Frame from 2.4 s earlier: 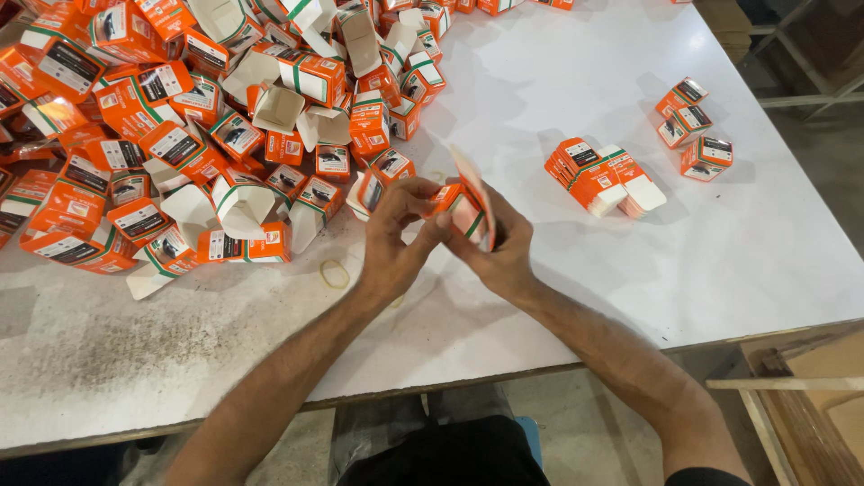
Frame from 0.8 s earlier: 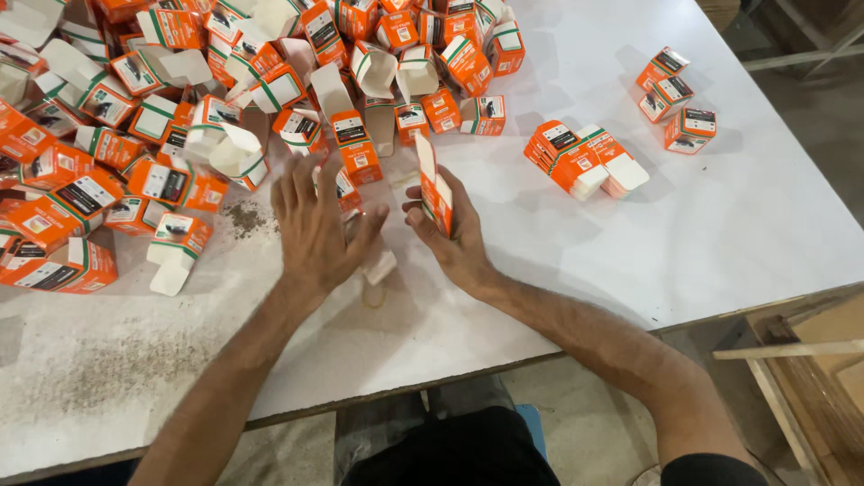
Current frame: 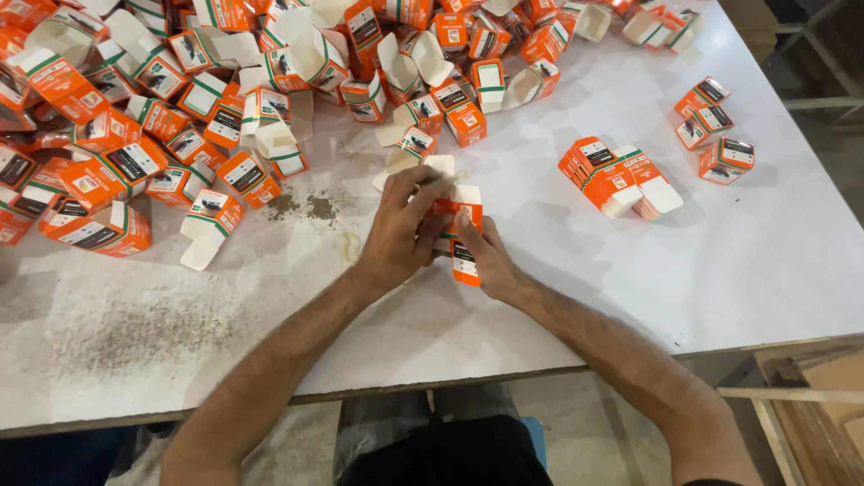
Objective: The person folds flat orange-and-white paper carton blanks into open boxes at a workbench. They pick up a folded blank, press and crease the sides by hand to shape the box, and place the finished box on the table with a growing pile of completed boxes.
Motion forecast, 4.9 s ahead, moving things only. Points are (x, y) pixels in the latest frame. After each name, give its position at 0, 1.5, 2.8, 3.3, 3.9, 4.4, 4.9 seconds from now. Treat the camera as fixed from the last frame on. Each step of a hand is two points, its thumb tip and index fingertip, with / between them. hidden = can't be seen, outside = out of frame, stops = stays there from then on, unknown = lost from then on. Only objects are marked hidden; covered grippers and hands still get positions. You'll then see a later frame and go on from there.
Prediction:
stack of flat orange carton blanks: (618, 180) (618, 180) (618, 180) (618, 180) (618, 180) (595, 167) (475, 195)
orange-and-white carton: (467, 205) (485, 190) (458, 217) (461, 236) (458, 223) hidden hidden
left hand: (443, 216)/(450, 182) (433, 202)/(440, 206) (439, 207)/(442, 205) (446, 216)/(450, 203) (451, 223)/(435, 217) (429, 206)/(425, 188) (483, 246)/(447, 177)
right hand: (462, 212)/(426, 223) (463, 216)/(454, 202) (451, 231)/(453, 183) (460, 225)/(458, 182) (438, 237)/(457, 180) (567, 185)/(627, 139) (467, 216)/(460, 184)

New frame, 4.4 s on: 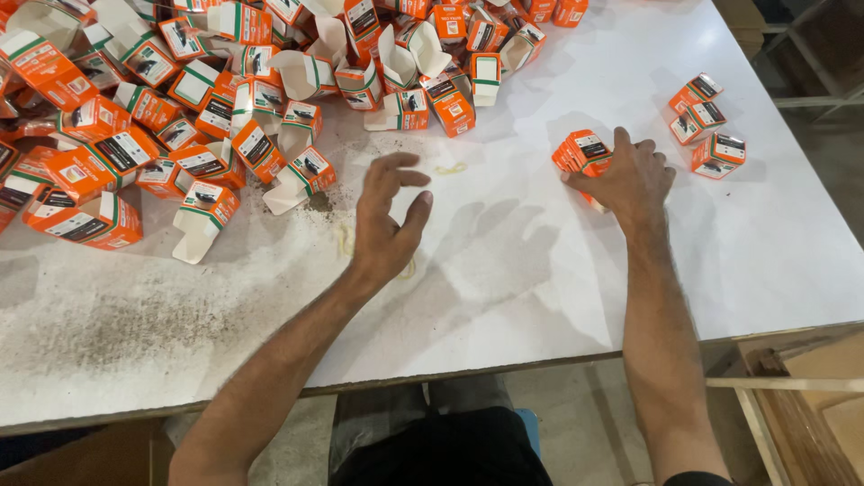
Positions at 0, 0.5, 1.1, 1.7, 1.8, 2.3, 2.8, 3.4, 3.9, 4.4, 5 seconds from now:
stack of flat orange carton blanks: (589, 162) (472, 189) (483, 196) (514, 181) (509, 184) (544, 175) (571, 189) stops
bundle of flat orange carton blanks: hidden hidden (426, 175) (443, 232) (417, 181) (378, 157) (465, 221) (469, 197) (482, 181) (470, 201) (477, 186)
orange-and-white carton: hidden hidden hidden hidden hidden hidden hidden hidden (463, 208) (441, 208) (454, 229)
left hand: (424, 200)/(420, 182) (479, 240)/(442, 171) (435, 192)/(431, 183) (448, 239)/(442, 211) (427, 194)/(419, 172) (392, 174)/(378, 146) (448, 226)/(463, 191) (432, 205)/(425, 168) (422, 205)/(413, 192) (419, 190)/(436, 207) (423, 196)/(423, 193)
right hand: (560, 180)/(620, 135) (462, 210)/(455, 178) (464, 206)/(463, 163) (512, 165)/(488, 152) (506, 175)/(483, 155) (503, 190)/(564, 126) (462, 247)/(421, 189) (457, 235)/(441, 195) (477, 222)/(438, 197) (444, 243)/(457, 178) (455, 229)/(441, 193)

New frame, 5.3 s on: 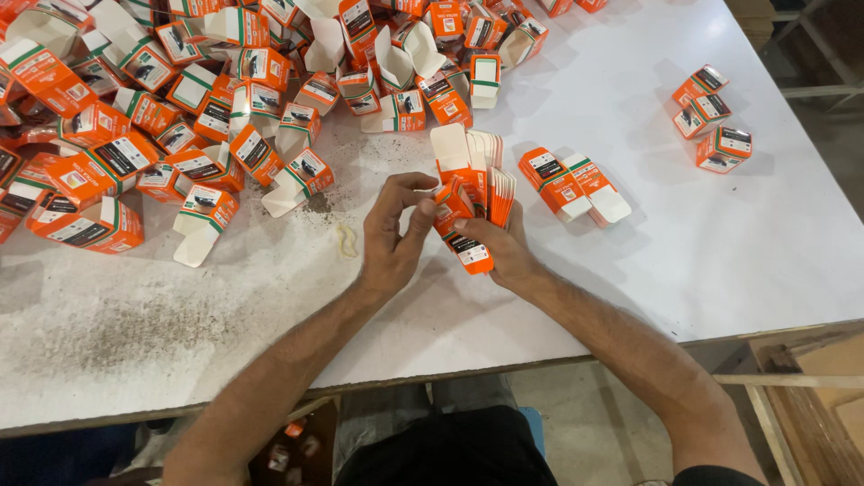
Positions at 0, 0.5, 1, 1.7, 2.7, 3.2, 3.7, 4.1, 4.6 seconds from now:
bundle of flat orange carton blanks: (482, 182) (476, 191) (485, 188) (484, 186) (485, 186) (485, 186) (470, 207) (488, 174) (473, 195)
orange-and-white carton: (460, 227) (455, 237) (453, 214) (213, 119) stops
orange-and-white carton: hidden hidden hidden (462, 218) (455, 229) (448, 208) (341, 140) stops
orange-and-white carton: hidden hidden hidden hidden hidden hidden hidden (471, 212) (445, 214)
left hand: (429, 207)/(431, 206) (431, 205)/(433, 197) (454, 218)/(442, 201) (434, 201)/(420, 200) (426, 201)/(429, 189) (446, 205)/(437, 197) (451, 215)/(448, 191) (430, 201)/(421, 194) (426, 192)/(439, 211)
right hand: (460, 226)/(447, 198) (457, 238)/(444, 200) (452, 226)/(460, 180) (476, 225)/(440, 193) (463, 227)/(451, 183) (453, 225)/(453, 185) (461, 244)/(436, 202) (483, 207)/(448, 187) (441, 243)/(452, 186)

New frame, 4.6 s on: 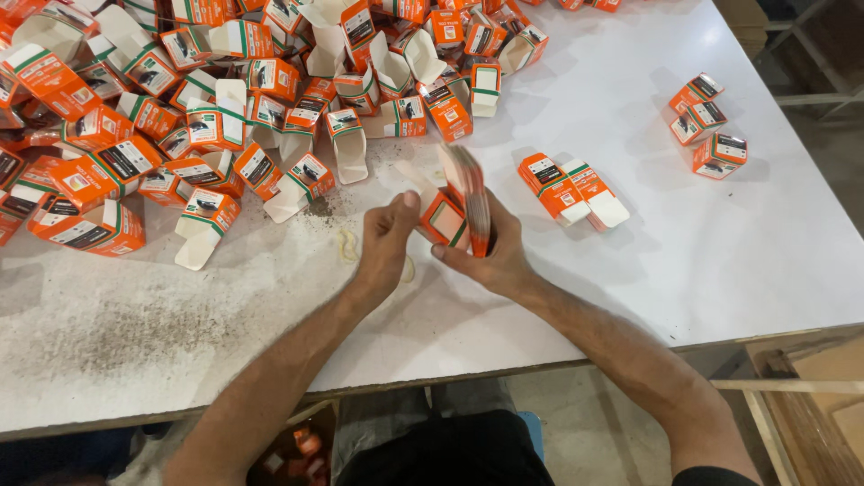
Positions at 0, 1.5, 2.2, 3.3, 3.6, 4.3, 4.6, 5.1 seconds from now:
bundle of flat orange carton blanks: (473, 200) (464, 216) (472, 203) (482, 186) (480, 189) (471, 204) (470, 201) (484, 184)
orange-and-white carton: (444, 219) (373, 148) stops
orange-and-white carton: hidden hidden (445, 220) (455, 233) (455, 209) (342, 214) stops
left hand: (426, 197)/(439, 215) (444, 216)/(440, 197) (424, 197)/(434, 218) (417, 208)/(427, 201) (431, 207)/(428, 206) (450, 224)/(439, 198) (434, 220)/(429, 212) (429, 212)/(428, 206)
right hand: (441, 247)/(451, 191) (458, 237)/(435, 212) (442, 247)/(453, 191) (459, 226)/(451, 193) (449, 232)/(458, 185) (466, 233)/(444, 210) (464, 229)/(441, 207) (452, 232)/(449, 199)

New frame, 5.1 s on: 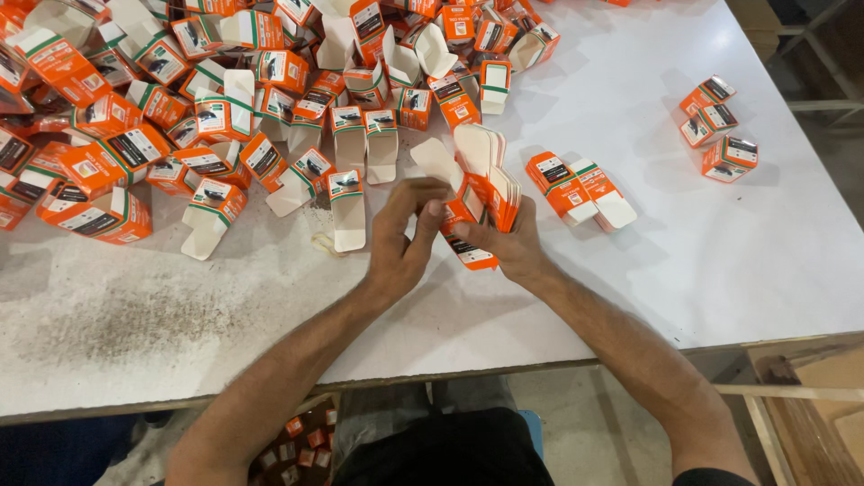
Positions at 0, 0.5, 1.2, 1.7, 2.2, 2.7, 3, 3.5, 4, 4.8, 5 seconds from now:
bundle of flat orange carton blanks: (490, 182) (488, 183) (491, 183) (476, 201) (487, 181) (474, 203) (486, 185) (483, 189) (493, 184) (473, 205) (481, 194)
orange-and-white carton: (462, 220) (466, 230) (472, 234) (300, 135) stops
orange-and-white carton: hidden hidden hidden hidden (467, 223) (447, 217) (458, 231) (462, 232) (445, 196) (361, 106) (361, 106)
left hand: (434, 209)/(433, 202) (434, 205)/(439, 190) (443, 216)/(452, 205) (428, 199)/(422, 165) (437, 209)/(430, 187) (426, 196)/(427, 207) (427, 200)/(429, 183) (427, 205)/(430, 201) (421, 185)/(410, 189) (442, 214)/(433, 196) (433, 215)/(433, 208)
right hand: (456, 230)/(455, 196) (462, 228)/(454, 190) (467, 214)/(457, 191) (461, 225)/(441, 196) (475, 223)/(447, 193) (440, 248)/(455, 182) (458, 230)/(449, 191) (463, 224)/(449, 195) (455, 227)/(469, 170) (466, 222)/(441, 198) (472, 218)/(443, 198)

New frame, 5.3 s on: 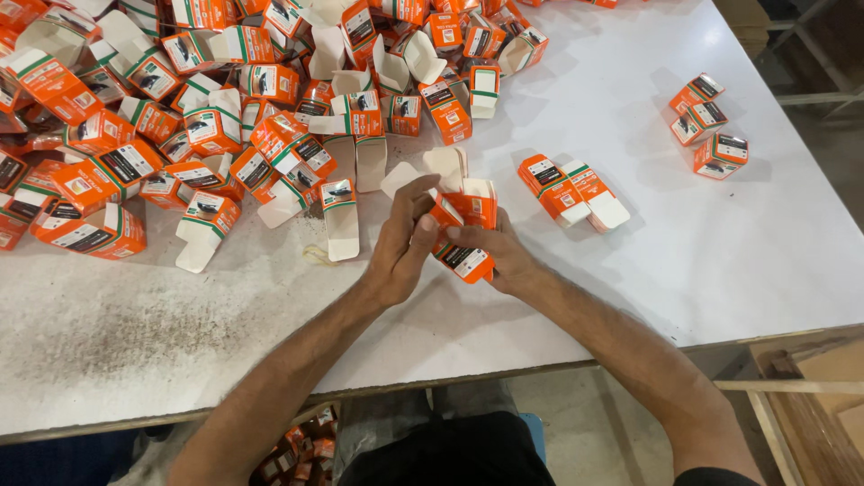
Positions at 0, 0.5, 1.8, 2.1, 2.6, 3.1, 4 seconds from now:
orange-and-white carton: (456, 240) (444, 220) (303, 78) stops
orange-and-white carton: hidden hidden hidden (461, 229) (454, 225) (442, 225) (447, 213)
left hand: (426, 213)/(430, 175) (417, 204)/(415, 185) (431, 206)/(413, 165) (434, 219)/(429, 214) (428, 213)/(413, 185) (421, 207)/(416, 184) (435, 206)/(420, 208)
right hand: (456, 231)/(437, 202) (437, 253)/(454, 189) (452, 223)/(437, 197) (450, 231)/(428, 221) (450, 228)/(445, 202) (443, 238)/(441, 194) (444, 235)/(463, 180)

